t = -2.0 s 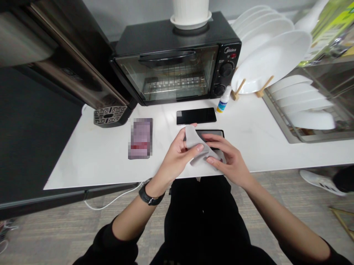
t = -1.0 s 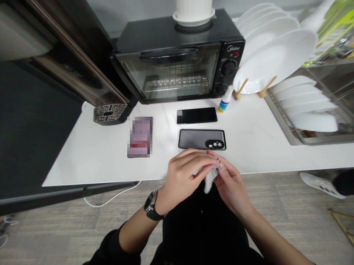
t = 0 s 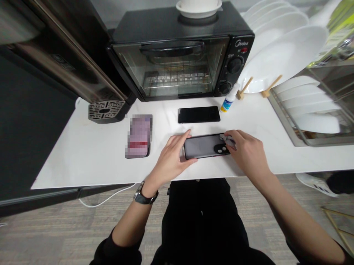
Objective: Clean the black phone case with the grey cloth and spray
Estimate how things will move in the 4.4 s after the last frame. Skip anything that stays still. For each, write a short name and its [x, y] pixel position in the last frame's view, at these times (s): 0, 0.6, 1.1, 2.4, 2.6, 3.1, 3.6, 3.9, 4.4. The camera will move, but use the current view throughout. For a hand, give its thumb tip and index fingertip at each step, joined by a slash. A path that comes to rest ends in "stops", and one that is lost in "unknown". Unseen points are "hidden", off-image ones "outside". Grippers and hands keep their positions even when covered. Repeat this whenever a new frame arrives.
grey cloth: [228, 140] [195, 144] [199, 155] [206, 140] [190, 149] [217, 152] [229, 141] [225, 136] [195, 143]
right hand: [231, 142]/[224, 137] [201, 145]/[189, 143] [207, 156]/[197, 162] [207, 139]/[203, 137] [195, 148]/[187, 146] [226, 151]/[214, 152] [234, 143]/[230, 141] [228, 136]/[225, 134] [200, 140]/[197, 139]

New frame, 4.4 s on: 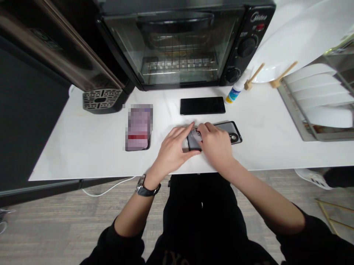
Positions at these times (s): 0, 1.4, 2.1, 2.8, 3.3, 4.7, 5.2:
grey cloth: [197, 135] [190, 141] [238, 137] [194, 140] [238, 137] [240, 138] [223, 126]
right hand: [203, 132]/[199, 131] [200, 138]/[194, 137] [240, 136]/[238, 137] [199, 138]/[195, 138] [238, 139]/[235, 140] [239, 138]/[238, 139] [226, 128]/[225, 128]

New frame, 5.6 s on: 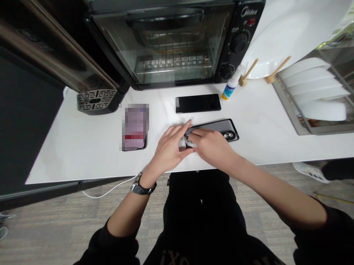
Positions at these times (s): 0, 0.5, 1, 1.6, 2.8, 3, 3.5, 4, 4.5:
grey cloth: [190, 141] [230, 140] [230, 129] [194, 145] [231, 132] [223, 126] [193, 142] [217, 142] [230, 128]
left hand: [197, 149]/[194, 119] [198, 150]/[194, 120] [198, 150]/[195, 121] [199, 151]/[195, 119] [198, 150]/[197, 122] [197, 150]/[197, 122] [197, 150]/[195, 119] [192, 151]/[193, 127] [190, 148]/[195, 126]
right hand: [194, 141]/[191, 142] [234, 142]/[228, 142] [231, 130]/[231, 132] [194, 144]/[194, 146] [232, 130]/[234, 134] [226, 127]/[225, 129] [194, 142]/[193, 145] [218, 143]/[215, 146] [228, 128]/[231, 130]

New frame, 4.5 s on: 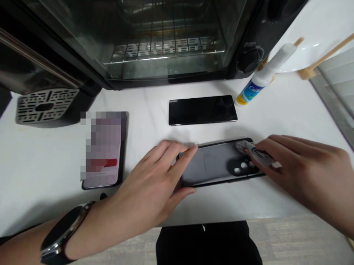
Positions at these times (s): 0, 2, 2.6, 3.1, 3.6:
grey cloth: [256, 153] hidden [194, 174] [216, 161] [237, 149]
black phone case: [221, 163] [217, 159] [214, 157] [216, 157] [217, 157]
left hand: [192, 185]/[200, 150] [192, 178]/[197, 133] [193, 179]/[197, 132] [192, 178]/[198, 134] [193, 178]/[200, 135]

